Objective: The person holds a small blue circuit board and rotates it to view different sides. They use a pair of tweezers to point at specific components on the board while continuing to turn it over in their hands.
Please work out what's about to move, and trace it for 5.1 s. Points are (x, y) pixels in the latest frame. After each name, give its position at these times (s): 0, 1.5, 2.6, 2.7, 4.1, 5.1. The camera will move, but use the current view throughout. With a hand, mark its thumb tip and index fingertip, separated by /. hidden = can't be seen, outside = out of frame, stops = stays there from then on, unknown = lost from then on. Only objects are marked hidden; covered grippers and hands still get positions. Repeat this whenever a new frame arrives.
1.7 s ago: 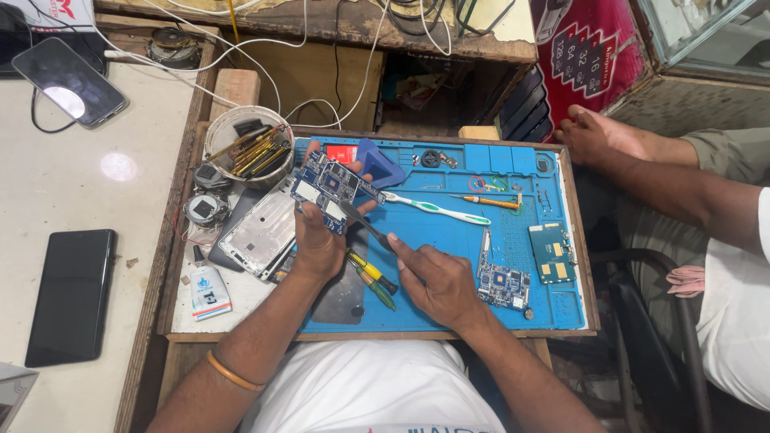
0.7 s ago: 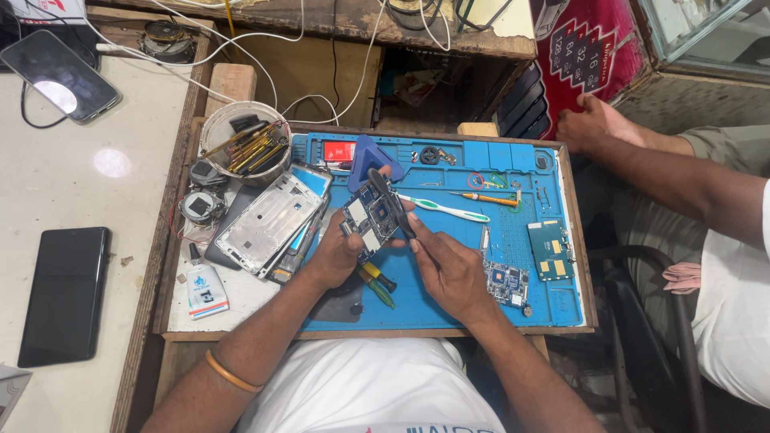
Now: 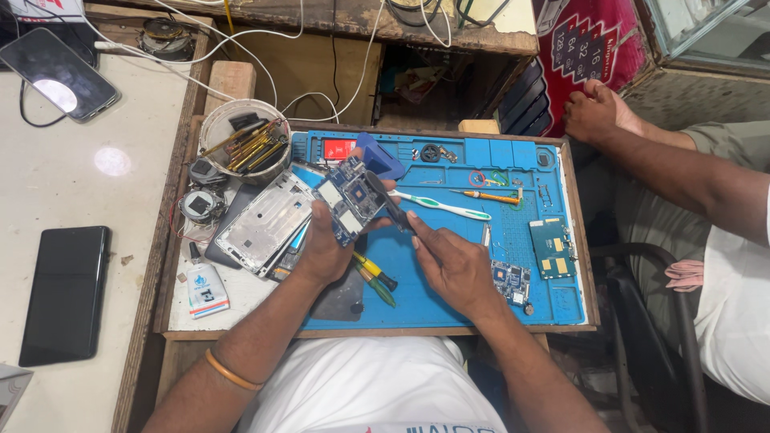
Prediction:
blue circuit board with two silver slots: (351, 198) (333, 177) (345, 187) (349, 194) (367, 205) (367, 205)
black and white toothbrush: (407, 224) (414, 220) (382, 242) (394, 231) (390, 254) (419, 220)
left hand: (311, 209)/(358, 158) (269, 171)/(357, 143) (341, 235)/(355, 145) (347, 242)/(363, 150) (359, 254)/(383, 159) (360, 249)/(381, 155)
right hand: (415, 242)/(409, 212) (425, 239)/(416, 210) (400, 267)/(391, 237) (410, 251)/(403, 221) (400, 268)/(390, 243) (420, 236)/(418, 204)

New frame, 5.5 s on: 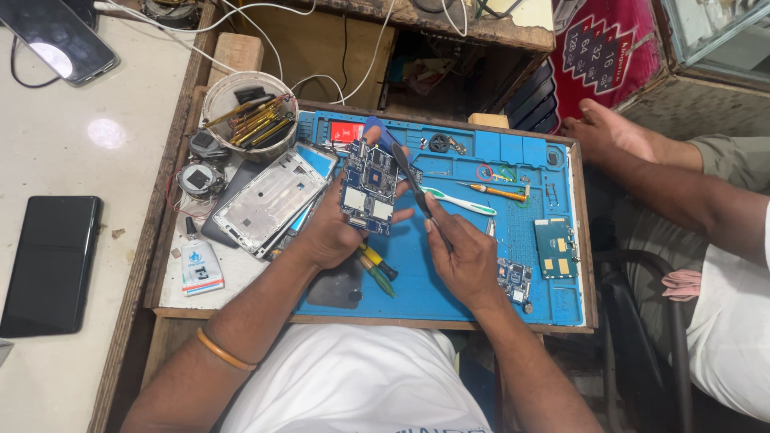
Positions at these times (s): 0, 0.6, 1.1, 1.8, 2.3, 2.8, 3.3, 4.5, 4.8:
blue circuit board with two silver slots: (371, 186) (386, 209) (378, 230) (370, 214) (372, 220) (370, 213) (367, 206) (357, 209) (362, 225)
black and white toothbrush: (423, 202) (417, 210) (410, 220) (426, 200) (418, 207) (412, 214) (392, 237) (432, 200) (435, 189)
left hand: (343, 241)/(375, 135) (359, 206)/(368, 129) (345, 237)/(407, 159) (335, 226)/(379, 129) (339, 238)/(380, 132) (336, 229)/(372, 129) (330, 217)/(368, 127) (340, 156)/(392, 158) (351, 168)/(393, 184)
right hand: (425, 225)/(427, 192) (425, 230)/(423, 198) (419, 241)/(418, 211) (431, 227)/(433, 194) (421, 232)/(423, 199) (417, 237)/(417, 205) (406, 260)/(401, 227) (430, 226)/(440, 193) (422, 230)/(418, 220)

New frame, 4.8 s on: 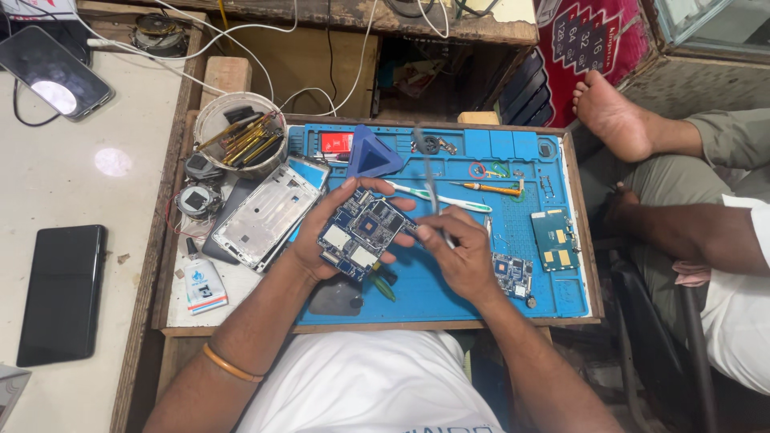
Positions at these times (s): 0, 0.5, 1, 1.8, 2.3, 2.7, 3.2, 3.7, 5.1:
blue circuit board with two silver slots: (362, 232) (375, 213) (327, 164) (319, 156) (317, 157) (318, 158) (320, 159) (324, 162) (349, 168)
black and white toothbrush: (432, 190) (427, 239) (429, 195) (419, 207) (415, 214) (416, 215) (417, 217) (417, 216) (389, 241)
left hand: (346, 177)/(389, 189) (321, 242)/(393, 160) (293, 182)/(346, 142) (269, 167)/(347, 134) (275, 171)/(351, 144) (281, 175)/(347, 144) (282, 177)/(349, 147) (286, 181)/(351, 151) (334, 213)/(372, 144)
right hand: (422, 232)/(418, 223) (433, 225)/(418, 238) (437, 223)/(446, 182) (436, 229)/(431, 205) (426, 238)/(420, 211) (426, 239)/(420, 212) (429, 241)/(421, 216) (428, 239)/(420, 214) (404, 268)/(396, 246)

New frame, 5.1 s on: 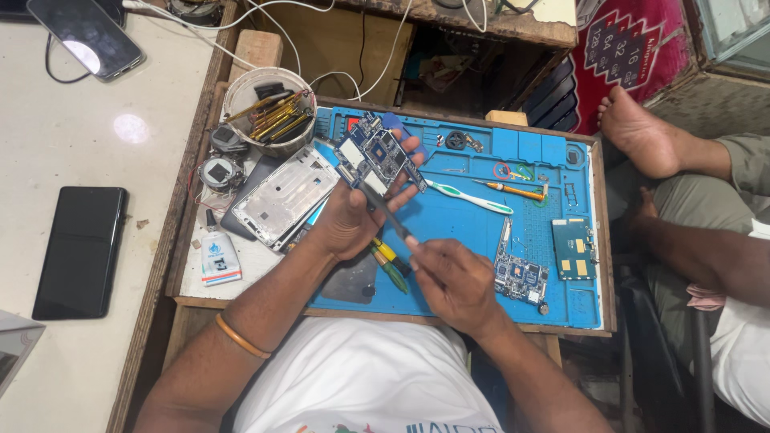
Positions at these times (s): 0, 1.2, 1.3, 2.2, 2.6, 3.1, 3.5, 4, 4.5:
blue circuit board with two silver slots: (372, 156) (400, 198) (400, 184) (427, 199) (440, 213) (432, 229) (433, 231) (433, 235) (441, 229)
black and white toothbrush: (403, 233) (441, 213) (419, 232) (475, 179) (491, 179) (474, 180) (472, 184) (471, 187) (478, 186)
left hand: (354, 199)/(396, 134) (400, 260)/(420, 166) (393, 240)/(415, 164) (435, 258)/(412, 160) (426, 220)/(426, 176) (422, 220)/(422, 192) (420, 214)/(422, 191) (422, 214)/(421, 192) (428, 224)/(430, 187)
right hand: (415, 262)/(410, 239) (445, 234)/(446, 208) (431, 257)/(425, 240) (449, 228)/(460, 203) (469, 221)/(474, 206) (458, 226)/(461, 208) (458, 228)/(461, 210) (457, 227)/(461, 210) (467, 222)/(471, 208)

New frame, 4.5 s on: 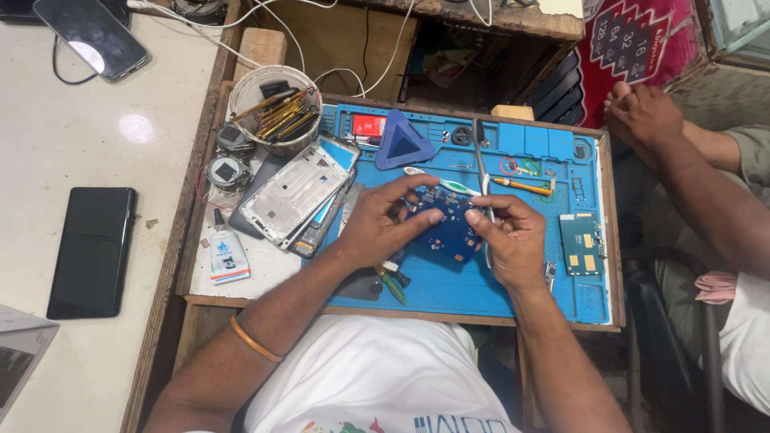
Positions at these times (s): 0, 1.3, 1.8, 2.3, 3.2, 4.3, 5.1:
blue circuit board with two silver slots: (446, 225) (447, 222) (459, 216) stops
left hand: (434, 220)/(435, 183) (437, 196)/(445, 175) (442, 218)/(446, 169) (441, 214)/(447, 168) (438, 213)/(444, 169) (446, 200)/(452, 174) (443, 198)/(449, 172)
right hand: (473, 218)/(477, 203) (469, 224)/(477, 200) (482, 213)/(491, 190) (478, 214)/(486, 192) (477, 212)/(483, 192) (490, 210)/(494, 194) (484, 211)/(486, 196)

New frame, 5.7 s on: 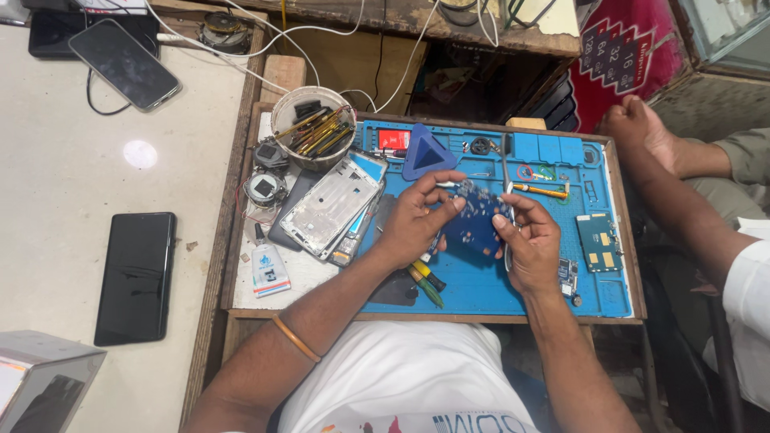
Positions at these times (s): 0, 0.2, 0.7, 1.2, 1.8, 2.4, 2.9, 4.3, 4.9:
blue circuit board with two silver slots: (475, 220) (474, 207) (483, 196) (469, 192) (403, 182) (398, 182) (435, 193) (458, 205) (452, 213)
black and white toothbrush: (508, 189) (511, 191) (514, 226) (509, 218) (492, 195) (482, 192) (491, 186) (507, 189) (501, 189)
left hand: (460, 203)/(465, 177) (456, 196)/(456, 167) (453, 191)/(456, 173) (477, 233)/(464, 156) (354, 163)/(439, 165) (361, 168)/(430, 167) (392, 163)/(461, 186) (430, 178)/(431, 175) (430, 178)/(424, 181)
right hand: (498, 219)/(502, 196) (496, 221)/(505, 190) (510, 215)/(509, 206) (470, 257)/(485, 240) (484, 229)/(482, 212) (482, 223)/(490, 194) (490, 218)/(483, 202) (492, 223)/(499, 206) (474, 243)/(492, 200)

